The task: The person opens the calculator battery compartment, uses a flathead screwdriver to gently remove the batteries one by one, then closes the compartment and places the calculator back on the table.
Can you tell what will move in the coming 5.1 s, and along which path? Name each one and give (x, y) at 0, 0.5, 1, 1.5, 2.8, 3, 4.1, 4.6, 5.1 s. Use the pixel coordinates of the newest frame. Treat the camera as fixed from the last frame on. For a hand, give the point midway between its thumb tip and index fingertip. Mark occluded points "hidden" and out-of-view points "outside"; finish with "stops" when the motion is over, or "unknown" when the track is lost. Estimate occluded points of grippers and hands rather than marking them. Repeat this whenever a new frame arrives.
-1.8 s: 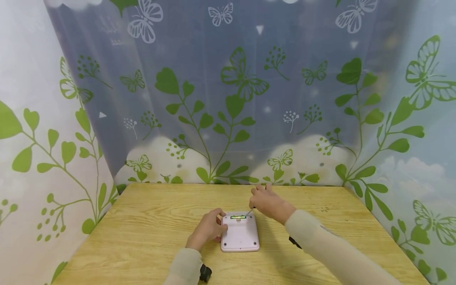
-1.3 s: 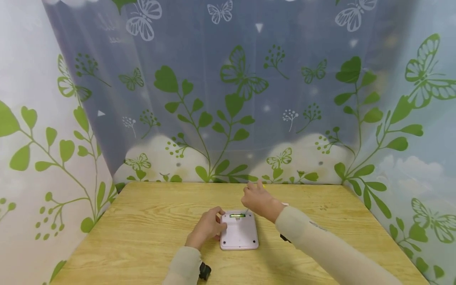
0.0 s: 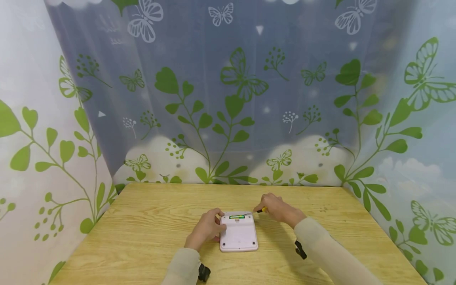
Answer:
yellow-handled flathead screwdriver: (261, 211) (259, 208) (257, 207) (250, 209) (259, 210) (260, 211) (259, 211) (254, 210) (255, 204)

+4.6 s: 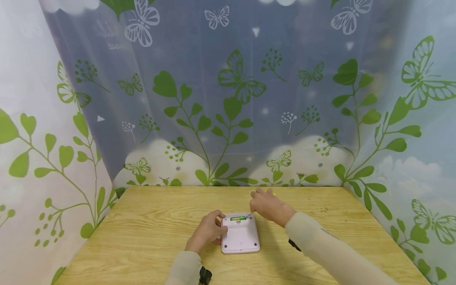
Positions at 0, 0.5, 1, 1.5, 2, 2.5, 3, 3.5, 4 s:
yellow-handled flathead screwdriver: (254, 211) (255, 205) (255, 210) (260, 213) (261, 214) (260, 213) (262, 212) (264, 210) (268, 210)
right hand: (255, 208) (252, 207) (255, 209) (258, 210) (260, 211) (261, 211) (262, 210) (265, 209) (268, 207)

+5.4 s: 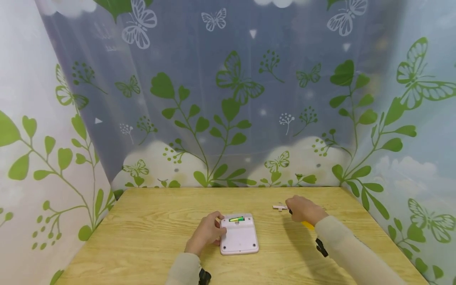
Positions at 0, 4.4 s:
yellow-handled flathead screwdriver: (299, 218) (325, 224)
right hand: (290, 211) (315, 210)

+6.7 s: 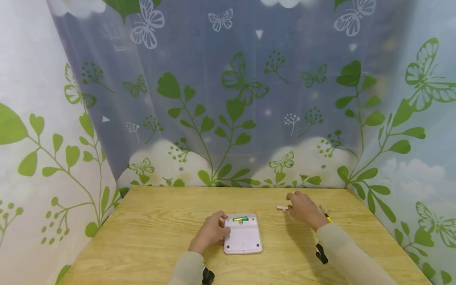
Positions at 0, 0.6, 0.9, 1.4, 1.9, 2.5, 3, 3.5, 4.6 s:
right hand: (285, 200) (272, 202) (267, 202) (262, 203) (256, 206) (248, 208) (243, 211) (240, 213) (238, 217)

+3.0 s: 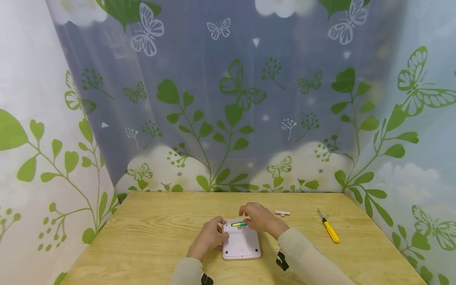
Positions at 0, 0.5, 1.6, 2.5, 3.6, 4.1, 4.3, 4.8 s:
green and yellow battery: (239, 225) (238, 225) (237, 225) (237, 224) (241, 226) (246, 225) (248, 225) (254, 225)
right hand: (242, 215) (238, 217) (237, 221) (235, 221) (241, 223) (246, 223) (248, 224) (254, 224)

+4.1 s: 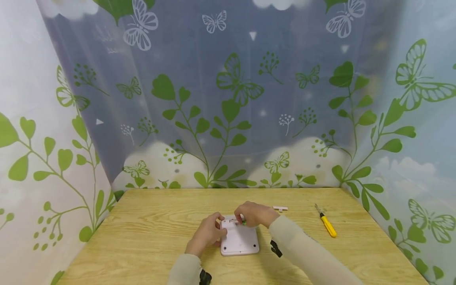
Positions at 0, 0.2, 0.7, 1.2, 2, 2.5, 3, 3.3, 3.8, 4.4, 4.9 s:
green and yellow battery: (244, 221) (246, 221) (252, 221) (259, 222) hidden hidden (284, 222) (287, 223) (291, 223) (297, 223) (303, 223)
right hand: (244, 219) (246, 220) (252, 221) (259, 220) (264, 221) (268, 220) (275, 219) (279, 219) (283, 219) (288, 219) (294, 219)

